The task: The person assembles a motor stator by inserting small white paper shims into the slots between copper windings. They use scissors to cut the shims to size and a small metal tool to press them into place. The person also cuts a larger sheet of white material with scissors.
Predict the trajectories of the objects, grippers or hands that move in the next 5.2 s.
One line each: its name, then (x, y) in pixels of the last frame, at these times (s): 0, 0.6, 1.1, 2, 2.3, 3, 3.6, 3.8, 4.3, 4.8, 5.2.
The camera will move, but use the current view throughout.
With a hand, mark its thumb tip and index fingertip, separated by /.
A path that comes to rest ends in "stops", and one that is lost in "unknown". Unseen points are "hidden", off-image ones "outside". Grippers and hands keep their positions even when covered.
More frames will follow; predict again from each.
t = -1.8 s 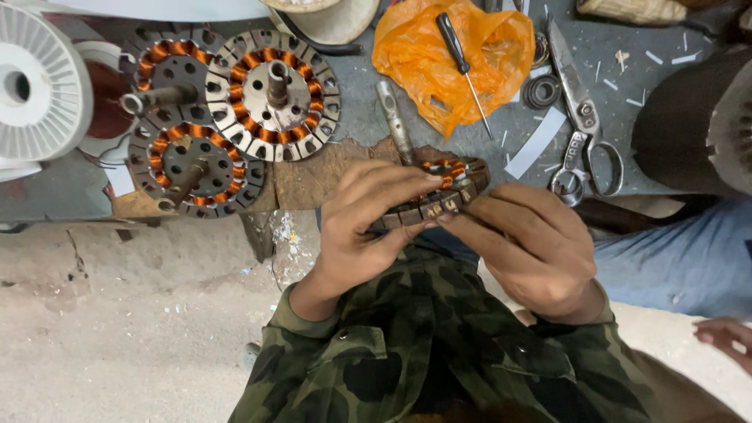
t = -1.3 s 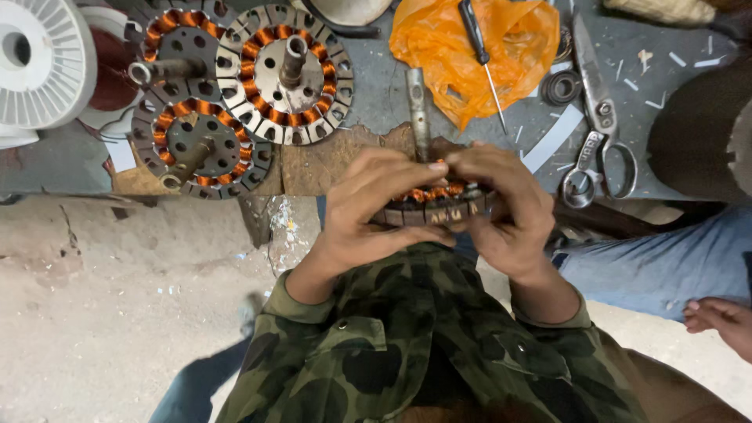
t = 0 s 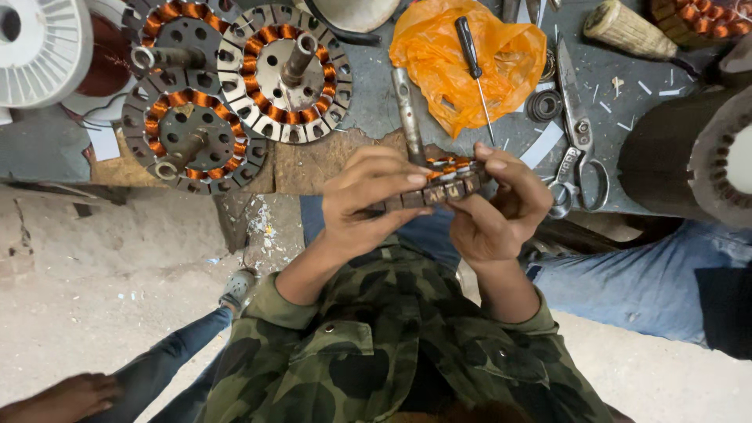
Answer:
dark stator with copper windings and lettered rim: (430, 188) (431, 198) (428, 185) (421, 183) (422, 181) (411, 148) (406, 148) (392, 171) stops
black-handled screwdriver: (477, 78) (477, 78) (671, 168) (524, 243) (566, 215) (507, 151) (466, 105) stops
large steel scissors: (580, 135) (580, 135) (580, 135) (580, 135) (580, 135) (580, 135) (580, 135) (580, 135) (566, 160) (575, 300) (471, 269)
long white paper strip: (542, 146) (542, 146) (542, 146) (542, 146) (542, 146) (542, 146) (542, 146) (542, 146) (542, 146) (520, 242) (521, 225)
left hand: (422, 209)/(417, 178) (438, 214)/(439, 167) (438, 210)/(438, 153) (433, 202)/(428, 160) (431, 200)/(426, 160) (420, 156)/(414, 119) (399, 153)/(354, 100) (447, 248)/(448, 250) (450, 226)/(484, 194) (466, 227)/(475, 212) (481, 223)/(484, 202)
right hand: (435, 192)/(455, 191) (495, 121)/(507, 112) (599, 150)/(640, 145) (481, 206)/(522, 225) (531, 207)/(570, 200) (525, 112)/(548, 92) (552, 165)/(571, 140) (539, 214)/(548, 172) (556, 215)/(590, 160) (516, 291)/(554, 270) (446, 329)/(465, 256)

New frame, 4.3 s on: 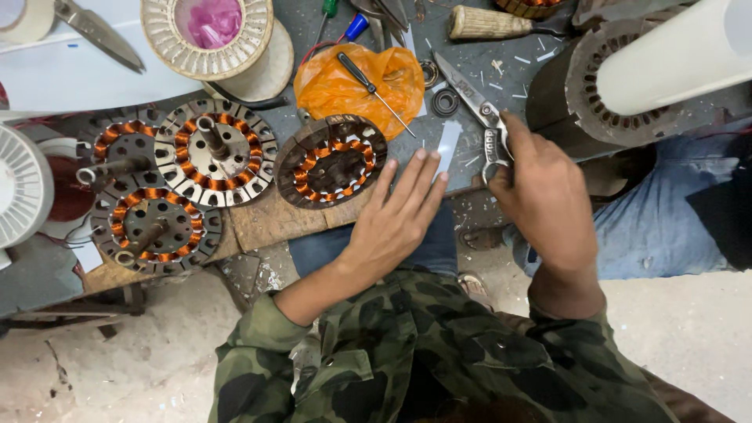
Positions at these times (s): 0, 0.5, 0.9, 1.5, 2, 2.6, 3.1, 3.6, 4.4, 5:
large steel scissors: (489, 118) (554, 238) (460, 249) (465, 245) (465, 242) (464, 242) (467, 232) (459, 240) (520, 150) (488, 119)
long white paper strip: (447, 148) (472, 195) (471, 185) (452, 149) stops
small white paper shim: hidden hidden hidden (447, 184) (445, 180) (448, 191) (448, 191) (446, 197) (439, 217) (444, 224)
left hand: (423, 213)/(439, 173) (426, 202)/(424, 184) (443, 198)/(439, 179) (450, 192)/(443, 168) (447, 189)/(441, 159) (448, 197)/(440, 163) (450, 199)/(449, 176) (448, 202)/(443, 173) (443, 223)/(449, 205) (436, 230)/(440, 212)
right hand: (504, 168)/(508, 111) (506, 253)/(531, 221) (460, 315)/(458, 243) (452, 289)/(456, 226) (451, 290)/(461, 225) (452, 279)/(463, 222) (465, 284)/(469, 214) (456, 296)/(460, 223) (500, 198)/(548, 137) (449, 223)/(452, 209)

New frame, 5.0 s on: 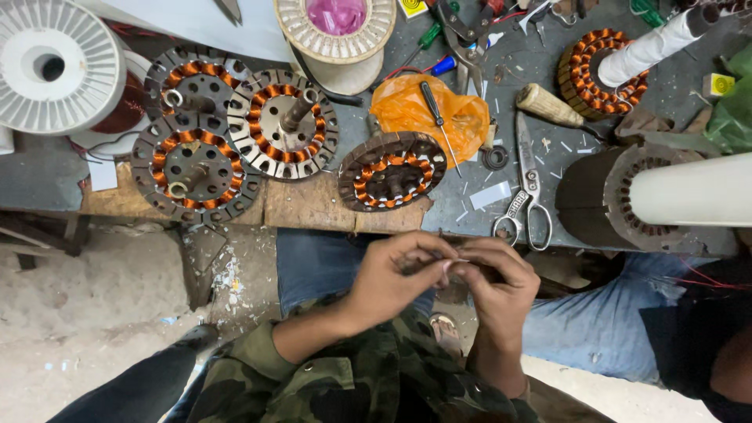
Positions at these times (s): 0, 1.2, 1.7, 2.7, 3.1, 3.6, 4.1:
dark stator with copper windings and lettered rim: (392, 172) (379, 211) (387, 222) (396, 224) (395, 222) (392, 220) (396, 256)
small white paper shim: (455, 262) (411, 236) (407, 242) (413, 240) hidden hidden hidden
left hand: (449, 265)/(457, 250) (377, 236)/(374, 197) (385, 252)/(383, 211) (393, 250)/(397, 214) (390, 250)/(394, 213) (392, 247)/(396, 208) (405, 279)/(392, 230)
right hand: (456, 263)/(466, 252) (411, 245)/(415, 246) (418, 246)/(418, 242) (411, 256)/(408, 241) (414, 257)/(412, 235) (416, 232)/(421, 224) (410, 256)/(419, 236)

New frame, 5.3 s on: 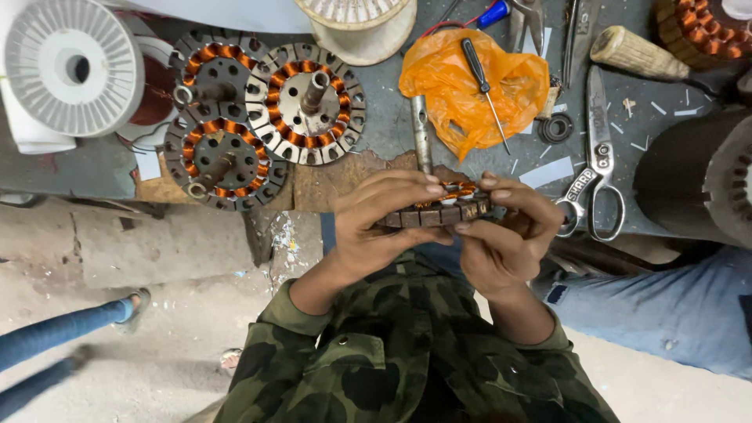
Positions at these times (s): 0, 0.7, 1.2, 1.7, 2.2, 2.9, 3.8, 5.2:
dark stator with copper windings and lettered rim: (437, 207) (428, 185) (436, 188) (451, 188) (445, 185) (440, 186) (424, 158) (426, 156)
black-handled screwdriver: (485, 93) (485, 93) (541, 94) (583, 224) (532, 253) (567, 217) (496, 103) (496, 103)
large steel scissors: (600, 160) (600, 160) (600, 160) (600, 160) (600, 160) (600, 160) (600, 160) (510, 281)
long white paper strip: (545, 174) (545, 174) (545, 174) (545, 174) (545, 174) (545, 174) (545, 174) (550, 219)
left hand: (443, 237)/(433, 189) (422, 200)/(403, 153) (437, 211)/(432, 160) (453, 220)/(453, 167) (450, 208)/(448, 166) (447, 205)/(444, 166) (410, 168)/(376, 130) (520, 223)/(524, 201)
right hand: (457, 214)/(468, 227) (538, 138)/(544, 127) (530, 122)/(545, 107) (540, 205)/(590, 196) (478, 217)/(531, 234) (527, 189)/(572, 199) (576, 127)/(594, 98) (477, 323)/(505, 261)

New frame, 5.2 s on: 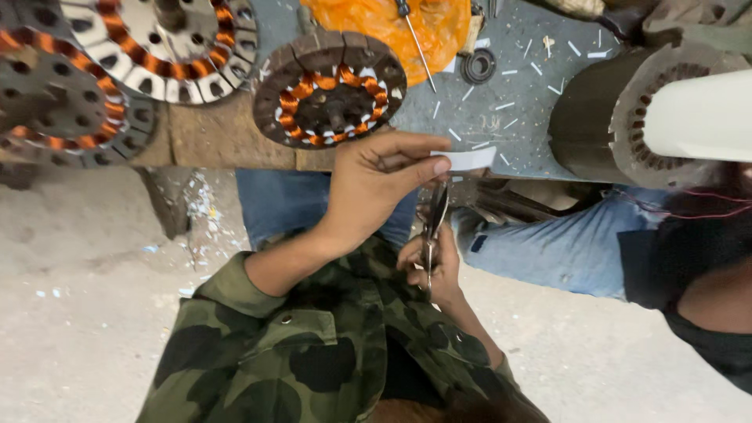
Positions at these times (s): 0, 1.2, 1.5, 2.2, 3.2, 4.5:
dark stator with copper windings and lettered rim: (329, 92) (329, 92) (329, 92) (329, 92) (329, 92) (343, 101)
large steel scissors: (432, 229) (435, 213) (439, 212) (547, 125) hidden (532, 94)
long white paper strip: (465, 160) (481, 102) stops
small white paper shim: hidden (447, 153) (445, 154) (436, 173) hidden hidden
left hand: (438, 166)/(442, 143) (442, 162)/(448, 121) (443, 161)/(450, 120) (425, 181)/(436, 161) (400, 145)/(400, 103) (346, 124)/(337, 65)
right hand: (402, 273)/(428, 210) (402, 258)/(432, 190) (409, 247)/(436, 185) (508, 181)/(572, 144) (229, 305)/(208, 313) (438, 179)/(457, 169)

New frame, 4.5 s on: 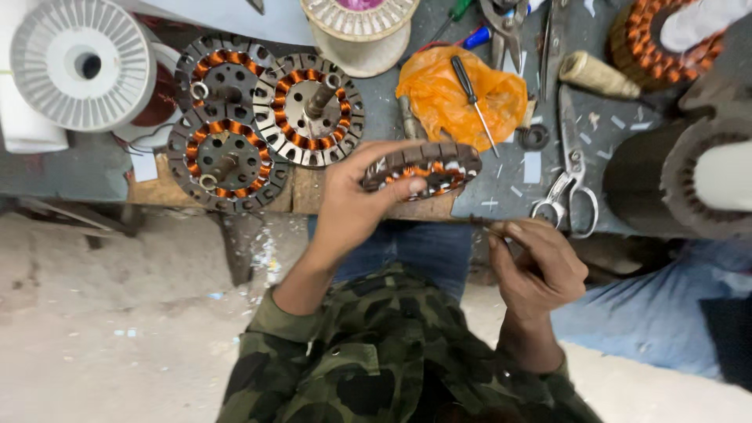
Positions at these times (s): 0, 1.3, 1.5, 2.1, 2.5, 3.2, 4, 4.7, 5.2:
dark stator with copper windings and lettered rim: (421, 172) (432, 215) (433, 213) (441, 220) (441, 216) (433, 249) (436, 196) (437, 199) (419, 160)
left hand: (422, 188)/(417, 147) (430, 240)/(435, 201) (430, 240)/(435, 201) (436, 249)/(438, 208) (433, 247)/(436, 204) (437, 264)/(433, 216) (430, 209)/(411, 158) (439, 217)/(438, 180) (418, 158)/(403, 125)
right hand: (496, 233)/(513, 224) (449, 236)/(450, 236) (447, 240)/(451, 237) (473, 275)/(457, 236) (461, 264)/(454, 233) (447, 250)/(462, 228) (465, 203)/(508, 192) (449, 198)/(459, 208) (582, 208)/(597, 188)

